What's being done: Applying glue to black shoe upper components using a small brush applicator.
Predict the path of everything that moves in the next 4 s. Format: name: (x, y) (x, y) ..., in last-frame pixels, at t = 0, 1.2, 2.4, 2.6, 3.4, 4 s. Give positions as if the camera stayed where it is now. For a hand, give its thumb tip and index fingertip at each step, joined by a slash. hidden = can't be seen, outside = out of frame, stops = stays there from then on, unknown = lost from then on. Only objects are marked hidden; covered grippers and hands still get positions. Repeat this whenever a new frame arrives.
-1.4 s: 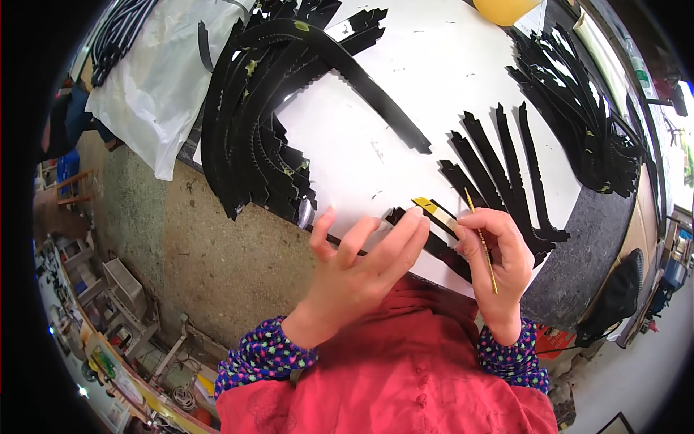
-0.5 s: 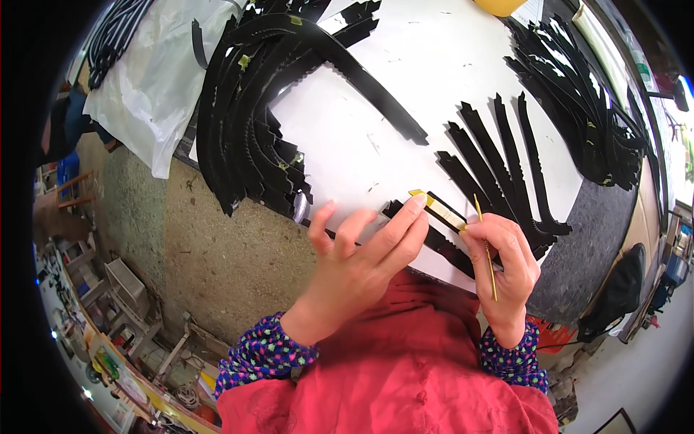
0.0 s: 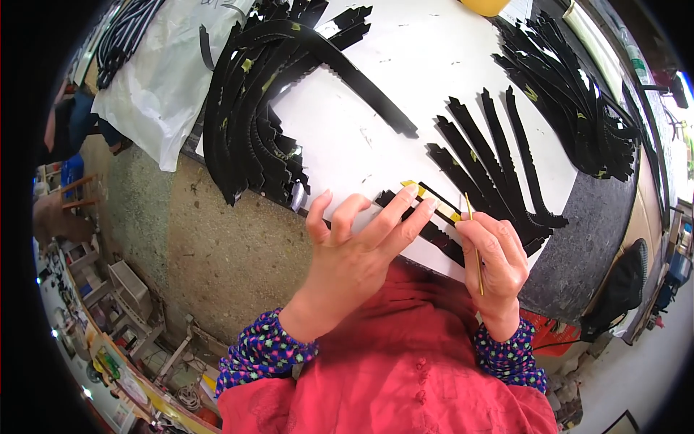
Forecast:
thin gold applicator stick: (476, 244) (481, 205) (456, 230) (452, 231) (452, 237) (444, 238)
flat white and yellow template strip: (436, 202) (431, 194) (424, 194) (419, 191) (409, 207) (404, 208)
left hand: (378, 229)/(421, 206) (390, 232)/(422, 212) (373, 234)/(403, 201) (360, 240)/(396, 210) (350, 233)/(376, 206) (355, 238)/(376, 212)
right hand: (465, 234)/(463, 220) (442, 193)/(435, 193) (446, 213)/(444, 200) (444, 216)/(439, 203) (435, 223)/(434, 214) (429, 225)/(428, 214)

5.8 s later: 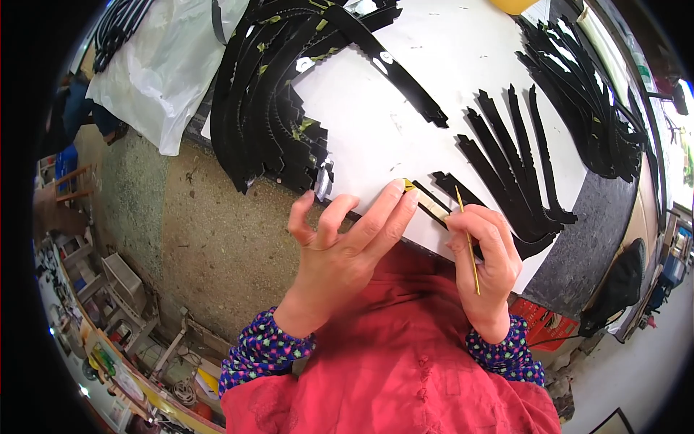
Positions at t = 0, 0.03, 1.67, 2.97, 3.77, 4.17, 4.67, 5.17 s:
thin gold applicator stick: (468, 240) (469, 240) (481, 211) (443, 232) (582, 267) stops
flat white and yellow template strip: (429, 203) (430, 203) (426, 195) (413, 203) (587, 241) stops
bunch of curved black shoe strips: (507, 177) (507, 177) (507, 177) (507, 177) (476, 180) (481, 174) (492, 175) (478, 180)
left hand: (377, 228)/(402, 201) (377, 228)/(402, 200) (391, 234)/(415, 213) (360, 207)/(396, 181) (509, 171)/(530, 151) (498, 172)/(509, 151) (507, 152)/(516, 140) (481, 175)/(495, 158)
right hand: (456, 228)/(454, 217) (456, 228)/(454, 217) (437, 196)/(431, 196) (428, 217)/(434, 209) (587, 257)/(592, 254) stops

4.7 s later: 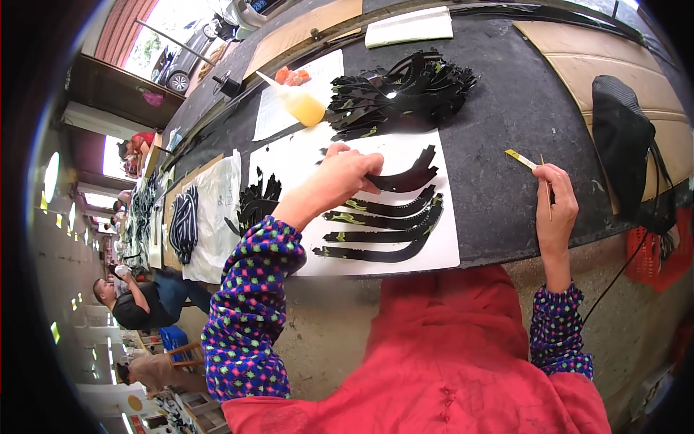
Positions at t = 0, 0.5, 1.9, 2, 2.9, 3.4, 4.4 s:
thin gold applicator stick: (548, 189) (549, 187) (550, 185) (549, 185) (554, 197) (563, 184) (565, 185)
bunch of curved black shoe strips: (386, 206) (390, 215) (385, 250) (385, 243) (408, 118) (413, 104) hidden
left hand: (374, 188)/(369, 179) (380, 213)/(378, 196) (380, 263)/(384, 241) (381, 259)/(383, 232) (407, 111)/(407, 72) (412, 78)/(414, 74) (286, 207)/(282, 201)
right hand: (542, 177)/(540, 170) (544, 177)/(542, 170) (544, 174)/(543, 168) (545, 175)/(543, 170) (547, 187)/(543, 182) (557, 182)/(552, 178) (555, 177)/(555, 166)

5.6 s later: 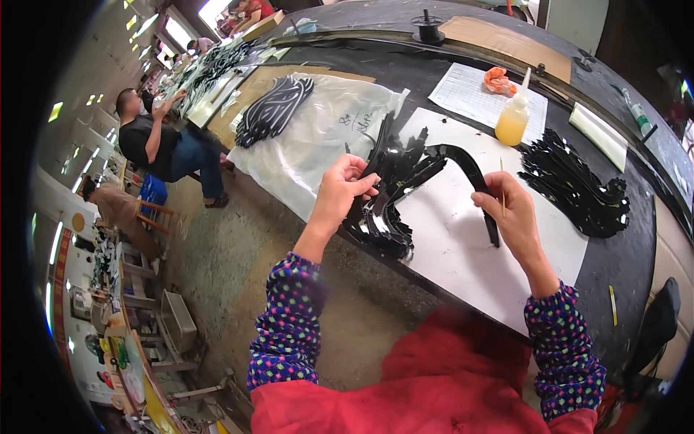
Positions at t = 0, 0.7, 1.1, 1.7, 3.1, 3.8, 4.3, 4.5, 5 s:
thin gold applicator stick: (502, 191) (442, 181) (514, 235) (547, 272) (535, 277) (535, 276) (524, 281) (522, 282) (528, 270)
bunch of curved black shoe strips: (450, 155) (418, 210) (506, 261) (518, 265) (520, 260) (516, 266) (512, 265) stops
left hand: (374, 173)/(368, 167) (392, 211)/(385, 207) (462, 250)/(464, 230) (542, 322)/(551, 303) (506, 267)/(504, 277) (487, 271)/(496, 283) (482, 275)/(491, 289) (479, 277)/(487, 291) (475, 283)/(478, 299)
right hand: (474, 196)/(481, 188) (440, 217)/(439, 207) (526, 257)/(521, 253) (525, 283)/(534, 268) (514, 282)/(521, 269) (515, 280)/(521, 270) (503, 287)/(509, 277) stops

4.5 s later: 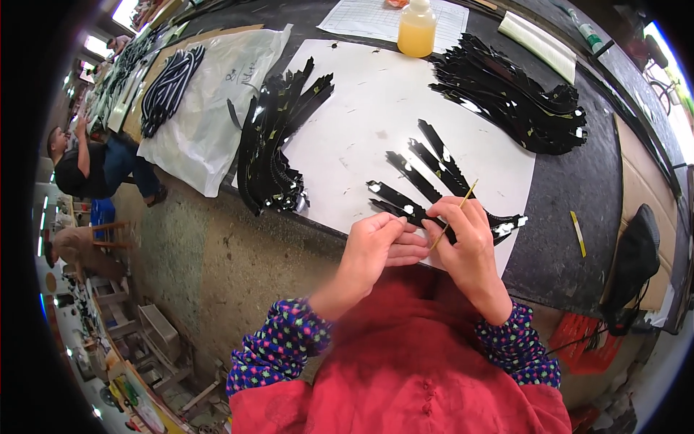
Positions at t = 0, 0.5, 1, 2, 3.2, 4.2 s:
thin gold applicator stick: (454, 215) (460, 200) (595, 251) (519, 216) (258, 152) (449, 247)
small bunch of curved black shoe strips: hidden hidden hidden (247, 153) (221, 152) (396, 252)
left hand: (399, 215)/(414, 230) (395, 224)/(405, 241) (437, 258)/(434, 256) (245, 147)/(228, 146) (225, 128)/(216, 114) (378, 246)/(385, 240)
right hand: (430, 223)/(435, 211) (431, 223)/(431, 213) (582, 243)/(588, 234) (481, 224)/(483, 214) (268, 181)/(259, 169) (430, 251)/(431, 240)

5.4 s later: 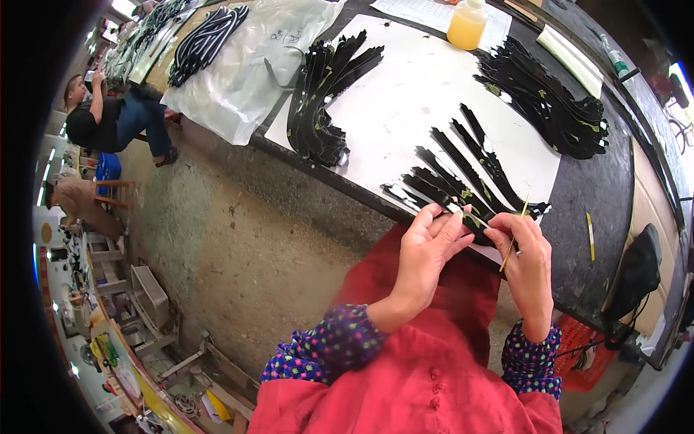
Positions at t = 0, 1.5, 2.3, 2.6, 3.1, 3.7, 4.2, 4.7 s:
thin gold applicator stick: (514, 234) (603, 260) (508, 154) (509, 154) (508, 156) (508, 157) (511, 159) (509, 167)
flat white and yellow template strip: (591, 235) (591, 236) (476, 123) (475, 126) stops
small bunch of curved black shoe strips: (455, 220) (455, 180) stops
left hand: (453, 213)/(454, 202) (463, 230)/(475, 201) (436, 150)/(463, 130) (435, 153)/(461, 135) (435, 151)/(459, 138) (439, 154)/(456, 140) (437, 154)/(461, 137) (431, 151)/(466, 135)
right hand: (489, 231)/(496, 221) (593, 251)/(598, 245) (491, 152)/(490, 141) (490, 154)/(488, 141) (489, 158)/(487, 138) (489, 162)/(485, 139) (490, 164)/(491, 141) (489, 168)/(488, 147)

